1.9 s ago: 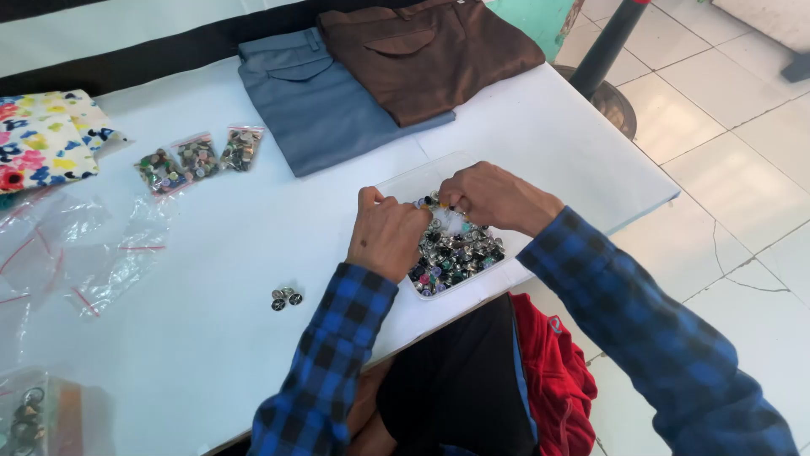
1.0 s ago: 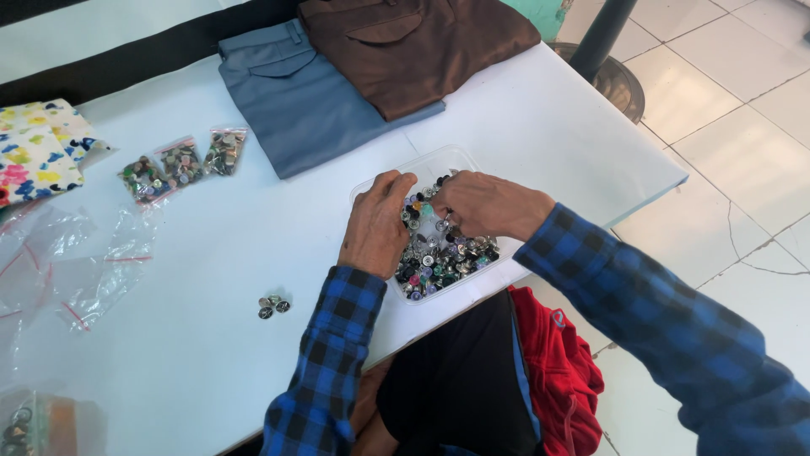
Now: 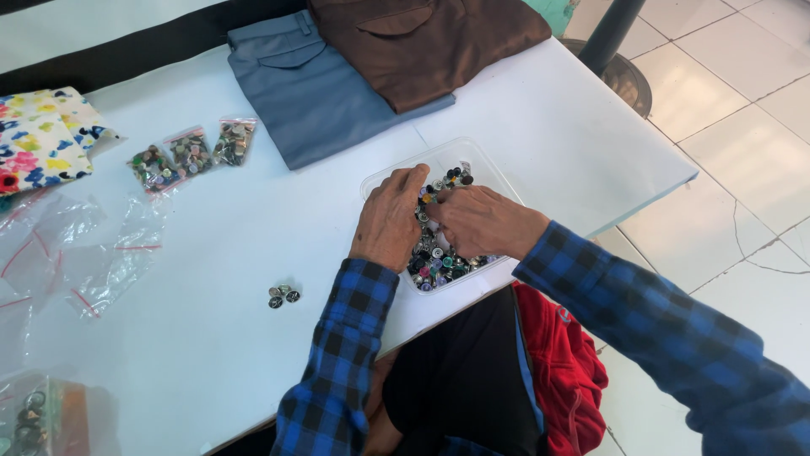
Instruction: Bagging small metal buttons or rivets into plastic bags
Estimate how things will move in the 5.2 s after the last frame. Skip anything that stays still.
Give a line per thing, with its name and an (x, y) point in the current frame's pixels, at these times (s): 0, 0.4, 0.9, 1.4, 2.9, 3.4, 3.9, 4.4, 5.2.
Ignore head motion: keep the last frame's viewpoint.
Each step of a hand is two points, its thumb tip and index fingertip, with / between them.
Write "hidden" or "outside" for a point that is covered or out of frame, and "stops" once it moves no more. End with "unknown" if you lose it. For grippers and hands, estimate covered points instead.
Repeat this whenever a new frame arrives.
round metal button: hidden hidden hidden (406, 206) (277, 321) (278, 316) stops
round metal button: hidden (435, 200) (435, 202) (434, 204) (299, 307) stops
left hand: (407, 209)/(425, 165) (428, 195)/(428, 183) (404, 211)/(411, 211) (405, 212)/(403, 208) (268, 330)/(265, 327) (271, 326)/(255, 310) (276, 318)/(261, 300) (280, 321)/(261, 302) (399, 234)/(408, 226)
right hand: (446, 227)/(445, 226) (445, 196)/(429, 204) (424, 239)/(418, 227) (441, 210)/(434, 206) (302, 306)/(284, 311) (290, 312)/(280, 286) (285, 316)/(269, 287) (287, 317)/(276, 275) (440, 215)/(430, 223)

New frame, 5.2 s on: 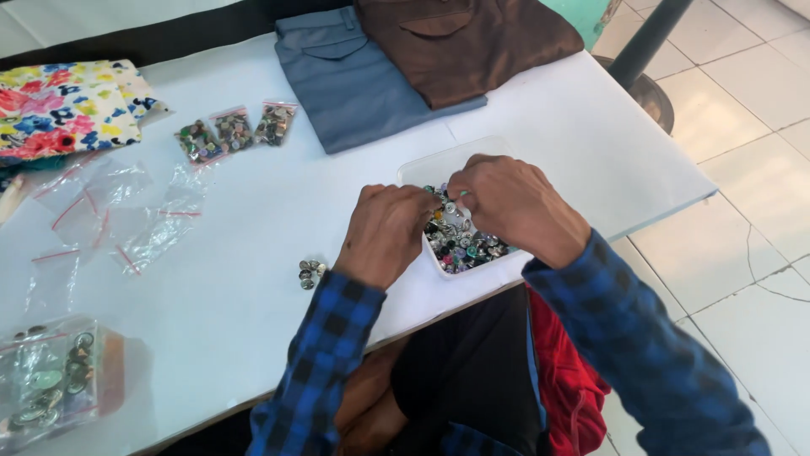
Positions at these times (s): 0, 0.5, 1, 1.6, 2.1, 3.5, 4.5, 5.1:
left hand: (428, 216)/(438, 208) (439, 214)/(440, 220) (444, 209)/(448, 202) (439, 191)/(444, 185) (431, 202)/(441, 192) (420, 203)/(417, 203) (305, 302)/(287, 285) (304, 309)/(282, 284)
right hand: (470, 199)/(460, 207) (490, 207)/(490, 209) (483, 217)/(483, 221) (452, 230)/(459, 238) (460, 211)/(458, 213) (425, 196)/(423, 173) (323, 293)/(314, 260) (306, 303)/(300, 264)

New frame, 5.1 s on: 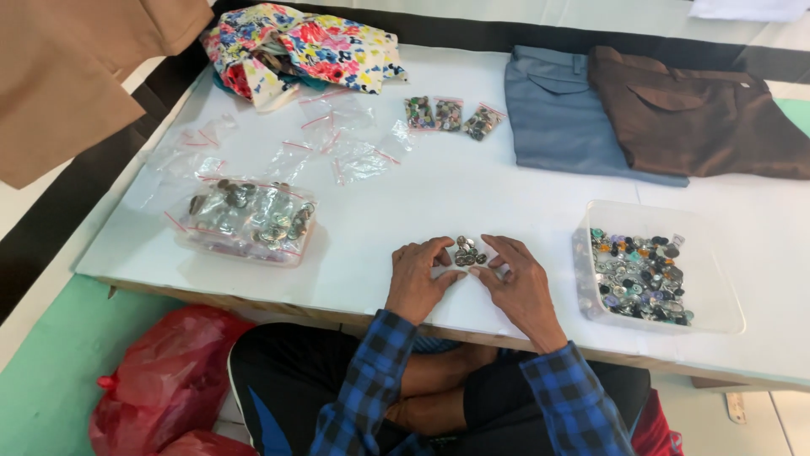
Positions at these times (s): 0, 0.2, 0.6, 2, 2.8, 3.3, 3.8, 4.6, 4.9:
small clear zip bag with red seal: (396, 143) (396, 143) (396, 143) (417, 166) (457, 211) (459, 231) (457, 249) (452, 257) (456, 258)
left hand: (459, 275)/(454, 247) (431, 236)/(426, 214) (406, 204)/(398, 186) (405, 181)/(372, 170) (436, 199)/(449, 189) (455, 229)/(458, 231) (455, 234)/(463, 228) (444, 251)/(447, 239) (445, 250)/(446, 240)
right hand: (473, 269)/(483, 238) (483, 241)/(488, 225) (396, 164)/(396, 148) (431, 166)/(425, 162) (496, 209)/(477, 213) (477, 226)/(471, 222) (474, 227)/(462, 231) (494, 253)/(485, 250) (510, 242)/(499, 238)

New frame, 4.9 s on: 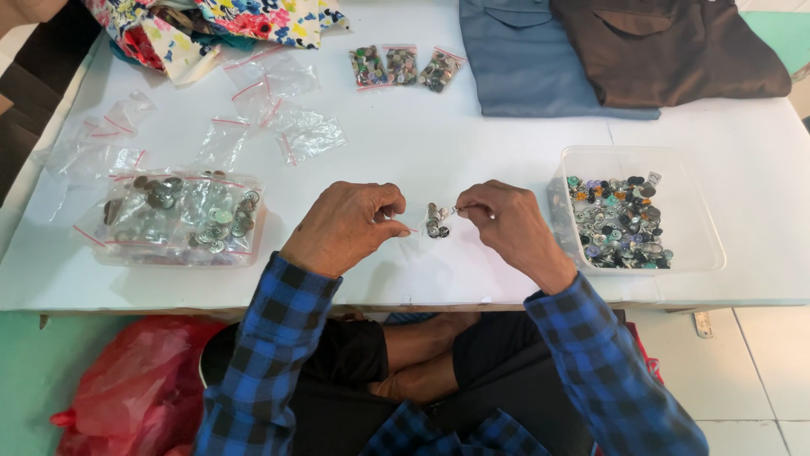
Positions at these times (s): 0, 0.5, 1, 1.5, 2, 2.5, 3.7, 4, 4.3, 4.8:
small clear zip bag with red seal: (415, 233) (416, 233) (410, 230) (418, 232) (409, 229) (410, 228) (407, 223) (410, 228) (411, 222) (405, 193)
small bunch of metal buttons: (438, 222) (438, 222) (438, 222) (438, 222) (438, 222) (438, 222) (416, 231) (411, 232) (413, 231) (409, 211)
left hand: (399, 229)/(399, 217) (410, 228)/(410, 207) (397, 227)/(397, 210) (405, 228)/(403, 208) (394, 224)/(396, 210) (395, 224)/(398, 212) (390, 221)/(391, 212) (395, 225)/(397, 210) (402, 222)/(397, 210) (414, 174)/(403, 163)
right hand: (470, 209)/(458, 206) (428, 204)/(422, 204) (443, 235)/(435, 231) (435, 208)/(426, 204) (447, 216)/(428, 207) (460, 204)/(450, 195) (442, 209)/(436, 202) (419, 205)/(410, 201) (412, 229)/(412, 165) (421, 187)/(417, 133)

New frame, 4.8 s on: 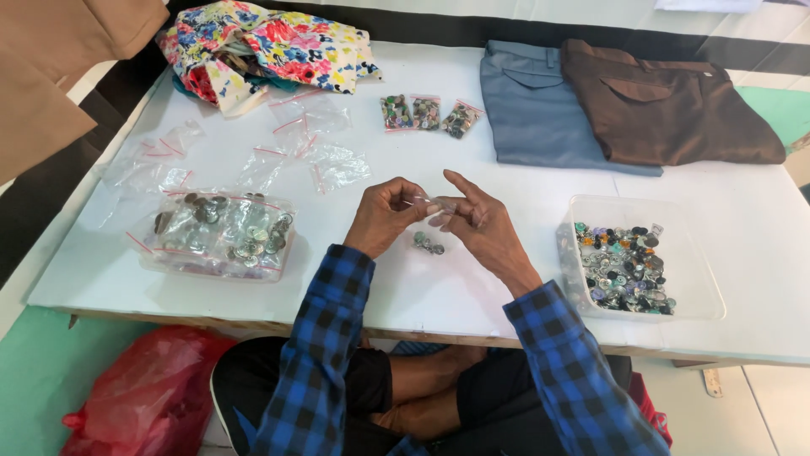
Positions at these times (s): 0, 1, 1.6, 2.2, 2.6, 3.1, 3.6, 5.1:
small clear zip bag with red seal: (429, 225) (414, 202) (425, 196) (440, 188) (458, 194) (404, 210) (210, 228) (230, 240)
small bunch of metal buttons: (429, 243) (419, 211) (432, 202) (441, 198) (453, 203) (386, 223) hidden hidden
left hand: (438, 209)/(428, 198) (399, 175)/(391, 179) (398, 180)/(397, 177) (442, 215)/(417, 190) (441, 216)/(440, 206) (369, 222)/(366, 206) (174, 242)/(166, 242) (405, 201)/(404, 185)
right hand: (445, 220)/(444, 173) (421, 207)/(423, 188) (426, 207)/(427, 201) (442, 196)/(447, 201) (443, 195)/(453, 189) (414, 198)/(415, 195) (211, 206)/(211, 195) (412, 138)/(424, 139)

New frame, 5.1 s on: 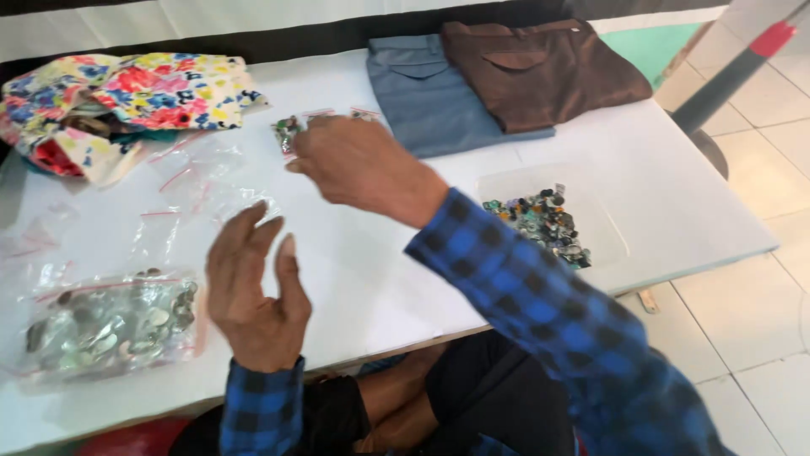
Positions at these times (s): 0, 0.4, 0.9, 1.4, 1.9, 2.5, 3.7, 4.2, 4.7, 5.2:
left hand: (281, 239)/(277, 223) (514, 228)/(523, 222) (517, 234)/(511, 229) (523, 201)/(538, 188) (520, 210)/(541, 190) (526, 237)/(533, 228) (524, 229)/(526, 226) (529, 230)/(532, 227) (526, 227)/(535, 219) (536, 218)/(545, 212)
right hand: (289, 166)/(304, 163) (542, 214)/(532, 219) (552, 251)/(551, 232) (565, 221)/(564, 223) (564, 228)/(561, 235) (560, 233)/(557, 241) (557, 238)/(544, 242) (565, 221)/(552, 227) (569, 215)/(557, 215) (568, 210)/(556, 205)

